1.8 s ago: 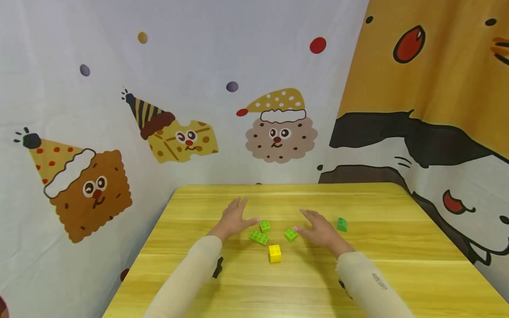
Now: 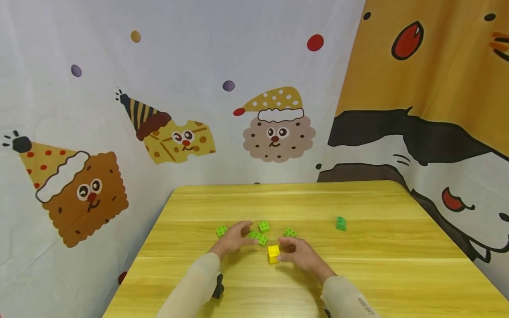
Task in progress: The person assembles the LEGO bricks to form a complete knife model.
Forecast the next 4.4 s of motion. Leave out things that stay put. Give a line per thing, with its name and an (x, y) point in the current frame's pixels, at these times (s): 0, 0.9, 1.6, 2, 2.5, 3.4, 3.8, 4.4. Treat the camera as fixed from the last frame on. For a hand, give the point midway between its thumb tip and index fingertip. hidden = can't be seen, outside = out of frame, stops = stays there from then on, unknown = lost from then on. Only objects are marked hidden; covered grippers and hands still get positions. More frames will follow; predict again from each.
long lime green flat brick: (258, 238) (258, 238) (258, 238) (259, 239) (260, 240) (258, 232) (264, 232) (272, 238)
left hand: (257, 232) (256, 236) (258, 238) (258, 241) (258, 243) (257, 235) (263, 234) (271, 242)

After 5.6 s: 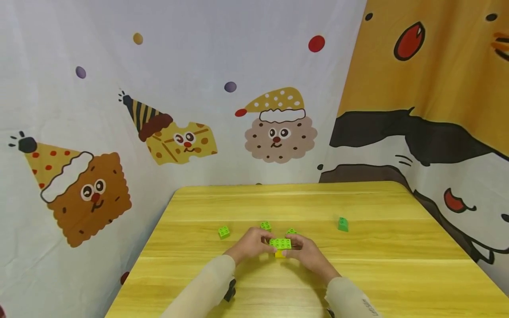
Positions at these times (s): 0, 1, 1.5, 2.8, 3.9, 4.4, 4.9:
left hand: (279, 247) (279, 246) (279, 246) (279, 247) (276, 242) (259, 229) (242, 218)

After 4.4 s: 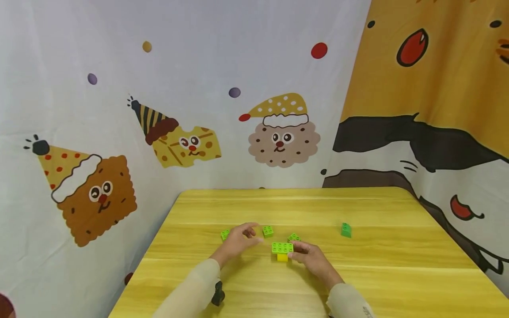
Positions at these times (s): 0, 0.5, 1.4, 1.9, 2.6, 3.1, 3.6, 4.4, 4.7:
small lime green square brick: (225, 234) (225, 234) (225, 234) (227, 235) (226, 235) (226, 235) (226, 234) (230, 229) (233, 225)
left hand: (261, 232) (244, 222) (224, 229) (224, 234) (226, 237) (226, 237) (226, 237) (230, 230) (234, 226)

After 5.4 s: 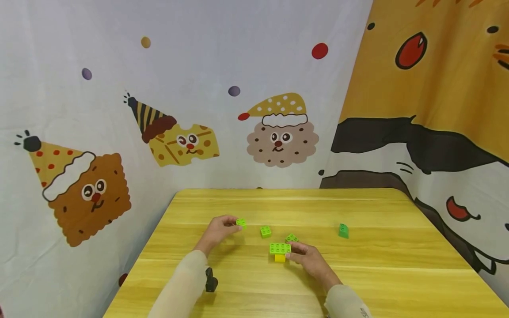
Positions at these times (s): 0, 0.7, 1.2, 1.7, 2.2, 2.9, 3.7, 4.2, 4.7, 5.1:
small lime green square brick: (241, 223) (249, 223) (256, 225) (261, 227) (267, 230) (274, 234) (279, 241) stops
left hand: (242, 225) (252, 226) (257, 227) (263, 230) (268, 232) (275, 236) (280, 244) stops

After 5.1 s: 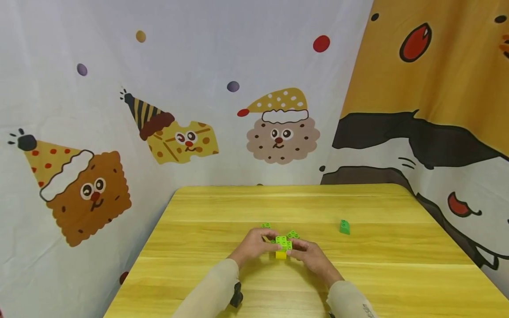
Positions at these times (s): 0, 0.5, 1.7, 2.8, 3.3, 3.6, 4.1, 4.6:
right hand: (288, 247) (288, 247) (290, 247) (303, 228) (299, 229) (296, 232) (293, 234) (294, 236)

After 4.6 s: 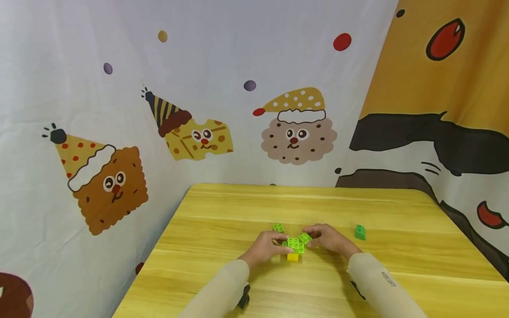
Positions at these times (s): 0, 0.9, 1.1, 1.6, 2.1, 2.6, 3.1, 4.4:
small lime green square brick: (305, 238) (307, 236) (309, 235) (309, 230) (304, 229) (299, 232) (295, 236) (294, 239)
right hand: (306, 238) (310, 237) (311, 236) (312, 231) (306, 231) (301, 234) (296, 239) (293, 241)

